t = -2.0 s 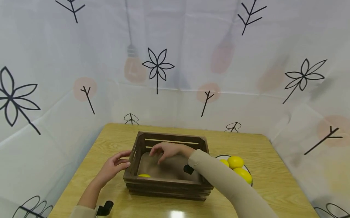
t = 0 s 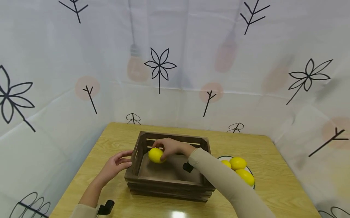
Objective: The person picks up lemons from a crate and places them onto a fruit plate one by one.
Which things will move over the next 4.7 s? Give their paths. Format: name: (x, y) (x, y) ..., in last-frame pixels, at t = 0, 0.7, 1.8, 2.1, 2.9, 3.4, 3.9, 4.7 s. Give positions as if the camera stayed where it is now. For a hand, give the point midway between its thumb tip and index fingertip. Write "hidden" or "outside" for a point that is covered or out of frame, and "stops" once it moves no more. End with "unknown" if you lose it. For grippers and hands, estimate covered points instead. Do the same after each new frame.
yellow lemon: (156, 156) (158, 140) (193, 134) (202, 135) (227, 143) (236, 152) (241, 163) (244, 179)
right hand: (161, 155) (165, 141) (201, 134) (209, 136) (234, 145) (244, 153) (249, 163) (251, 178)

